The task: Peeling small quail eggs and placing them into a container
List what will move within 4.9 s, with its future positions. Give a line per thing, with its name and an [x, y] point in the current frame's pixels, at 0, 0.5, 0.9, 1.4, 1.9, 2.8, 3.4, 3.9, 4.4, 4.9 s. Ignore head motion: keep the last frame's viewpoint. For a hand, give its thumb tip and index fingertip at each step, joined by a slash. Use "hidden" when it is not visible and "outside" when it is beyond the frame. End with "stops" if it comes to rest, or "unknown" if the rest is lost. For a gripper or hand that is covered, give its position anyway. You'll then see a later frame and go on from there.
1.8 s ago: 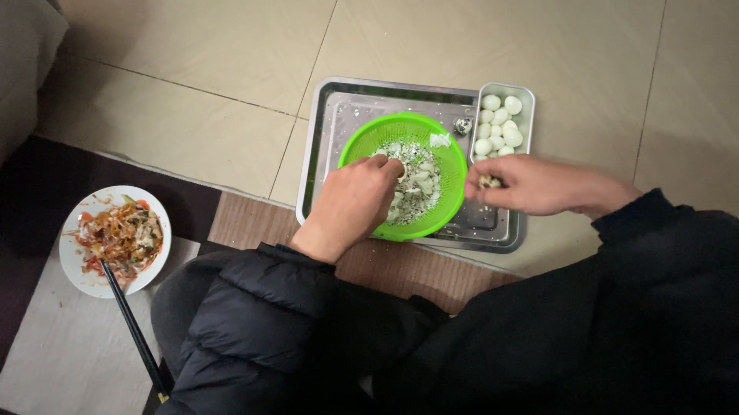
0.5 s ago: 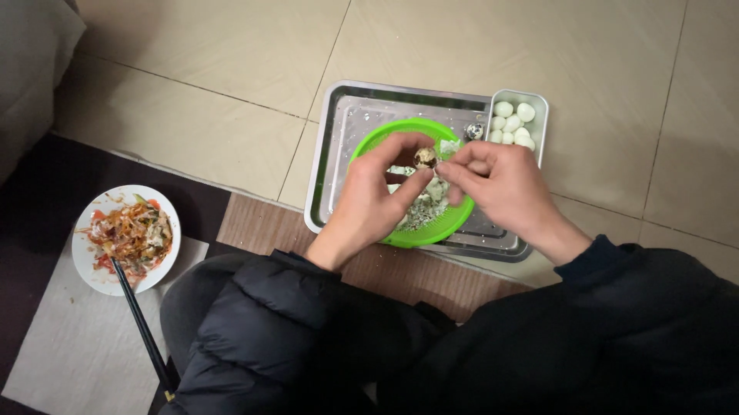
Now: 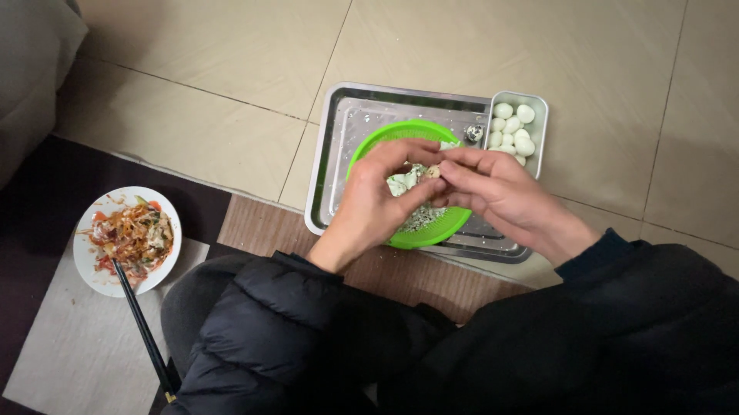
speckled quail egg: [433, 172] [438, 169] [431, 170] [432, 178] [442, 169] [390, 168] hidden hidden hidden hidden
left hand: [441, 185]/[441, 161] [422, 155]/[419, 169] [438, 186]/[447, 151] [424, 165]/[421, 162] [419, 167]/[410, 183] [397, 175]/[412, 153] [295, 108]/[298, 86] [311, 102]/[310, 89] [314, 92]/[312, 66] [314, 112]/[306, 95]
right hand: [444, 165]/[427, 163] [453, 164]/[434, 150] [454, 166]/[429, 155] [451, 176]/[430, 164] [448, 169]/[432, 156] [448, 192]/[426, 158] [446, 168]/[436, 156] stops

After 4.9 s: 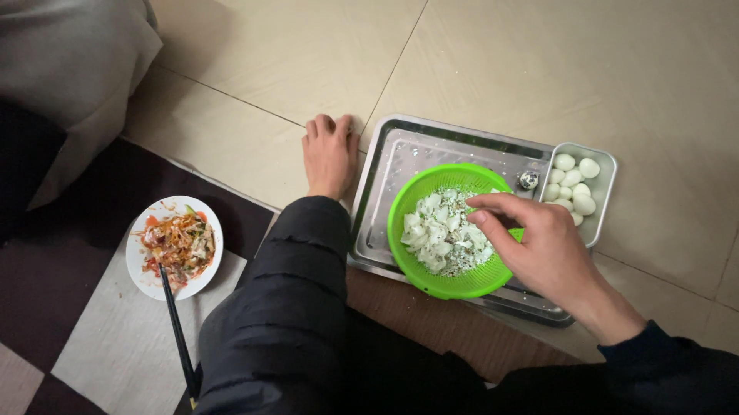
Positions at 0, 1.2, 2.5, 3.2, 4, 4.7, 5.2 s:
speckled quail egg: hidden [349, 115] [347, 119] [354, 142] [340, 121] [372, 108] [489, 240]
left hand: [356, 137]/[349, 121] [348, 118]/[348, 104] [348, 131]/[347, 111] [358, 147]/[346, 139] [343, 128]/[341, 118] [375, 124]/[374, 95] [494, 258]/[497, 228]
right hand: [477, 220]/[470, 204] [474, 221]/[465, 206] [469, 220]/[462, 204] [469, 220]/[461, 203] [472, 216]/[458, 204] [498, 209]/[485, 200] [504, 232]/[487, 207]

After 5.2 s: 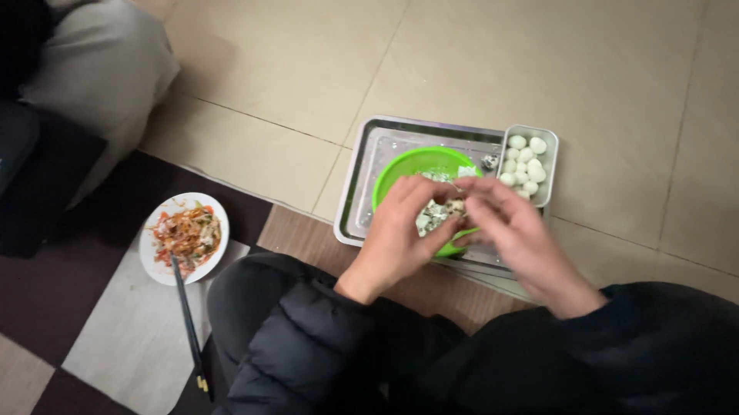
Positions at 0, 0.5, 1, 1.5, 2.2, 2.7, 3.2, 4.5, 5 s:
left hand: [460, 221]/[460, 193] [454, 210]/[456, 185] [448, 215]/[450, 182] [440, 211]/[437, 194] [429, 209]/[428, 201] [435, 210]/[434, 203] [437, 211]/[434, 196] [432, 209]/[433, 200] [431, 210]/[433, 200]

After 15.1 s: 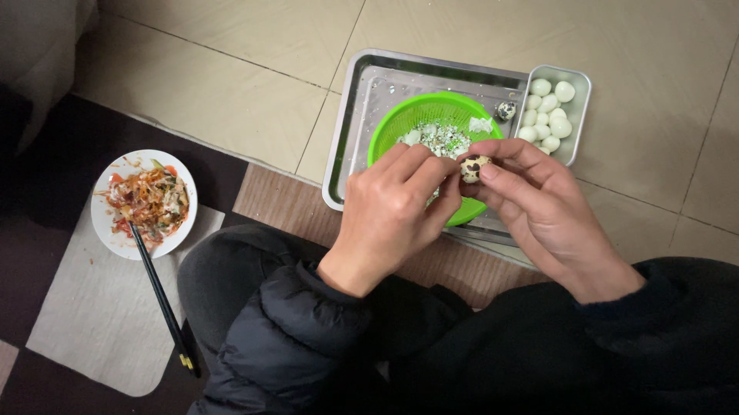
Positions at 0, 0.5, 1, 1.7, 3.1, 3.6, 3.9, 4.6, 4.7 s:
left hand: [448, 177]/[452, 165] [448, 179]/[451, 169] [448, 179]/[453, 164] [443, 174]/[451, 158] [459, 186]/[462, 169] [458, 187]/[467, 163] [458, 185]/[460, 177] stops

